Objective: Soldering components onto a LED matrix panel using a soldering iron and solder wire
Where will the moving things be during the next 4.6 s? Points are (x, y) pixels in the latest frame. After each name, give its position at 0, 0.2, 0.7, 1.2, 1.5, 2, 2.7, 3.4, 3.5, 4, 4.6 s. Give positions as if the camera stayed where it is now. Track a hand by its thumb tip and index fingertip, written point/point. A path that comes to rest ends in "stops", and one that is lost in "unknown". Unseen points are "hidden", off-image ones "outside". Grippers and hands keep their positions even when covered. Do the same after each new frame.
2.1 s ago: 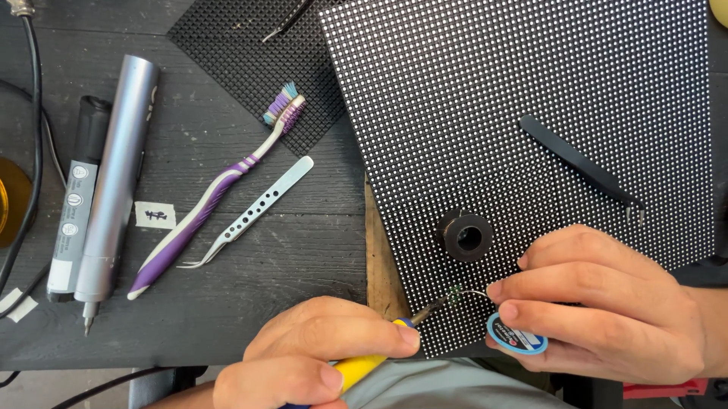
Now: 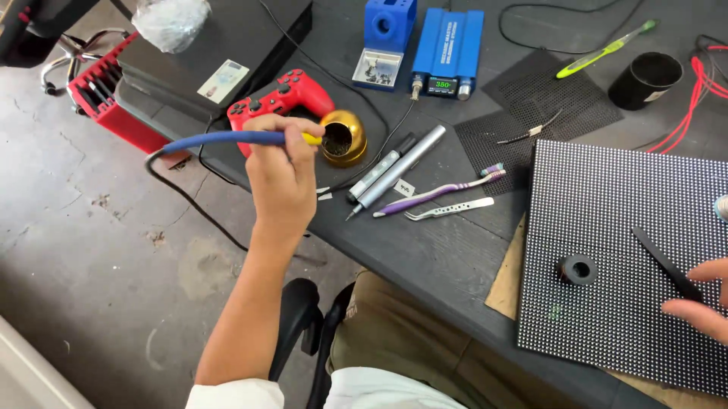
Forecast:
soldering iron with yellow and blue handle: (298, 137) (300, 147) (302, 149) (488, 222) (518, 241) (529, 287) (524, 319) stops
black tweezers: (667, 265) (672, 268) (687, 278) (696, 289) (696, 286) (672, 288) (646, 287) stops
left hand: (291, 130)/(300, 128) (293, 137)/(299, 137) (287, 137)/(295, 138) (477, 220)/(479, 212) (506, 251)/(511, 226) (513, 287)/(536, 304) (529, 320)/(541, 327) (531, 323)/(542, 327) stops

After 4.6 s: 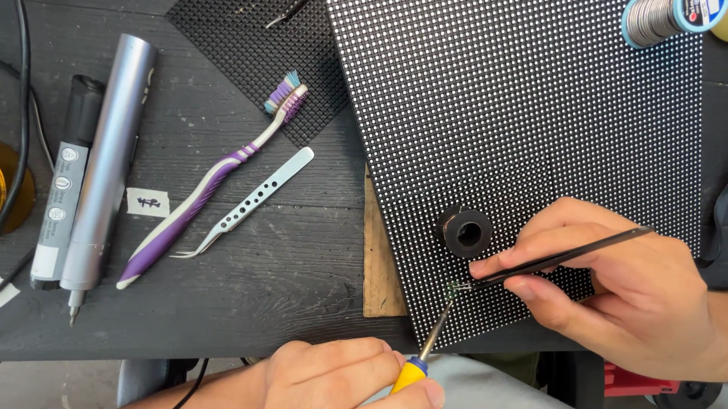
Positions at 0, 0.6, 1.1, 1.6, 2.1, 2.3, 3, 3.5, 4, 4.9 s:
soldering iron with yellow and blue handle: (408, 378) (410, 377) (414, 374) (417, 373) (422, 369) stops
black tweezers: (557, 258) (557, 259) (563, 266) (563, 262) (568, 263) (569, 263) (571, 265) (568, 265) (565, 264) (563, 255)
left hand: (420, 376)/(432, 386) (420, 372)/(435, 384) (426, 367)/(441, 382) (423, 368)/(438, 380) (429, 366)/(444, 376) stops
right hand: (515, 281)/(486, 263) (515, 283)/(493, 262) (516, 289)/(502, 260) (516, 286)/(500, 259) (522, 284)/(507, 257) (522, 285)/(507, 256) (521, 285)/(509, 256) (520, 287)/(508, 256) (519, 286)/(504, 258) (514, 280)/(497, 255)

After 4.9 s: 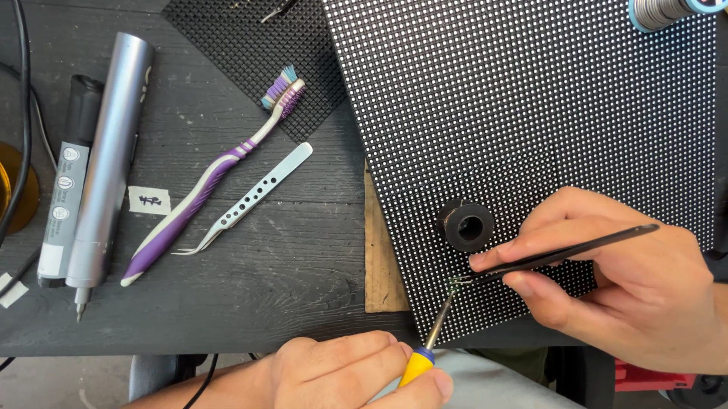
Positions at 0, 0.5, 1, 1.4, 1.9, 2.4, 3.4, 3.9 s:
soldering iron with yellow and blue handle: (416, 368) (414, 368) (415, 369) (419, 366) (428, 362) stops
black tweezers: (560, 253) (556, 249) (557, 252) (562, 252) (570, 257) stops
left hand: (426, 366)/(442, 380) (429, 367)/(439, 380) (428, 366)/(439, 380) (434, 367)/(445, 380) (432, 364)/(450, 370) (437, 363)/(450, 368) stops

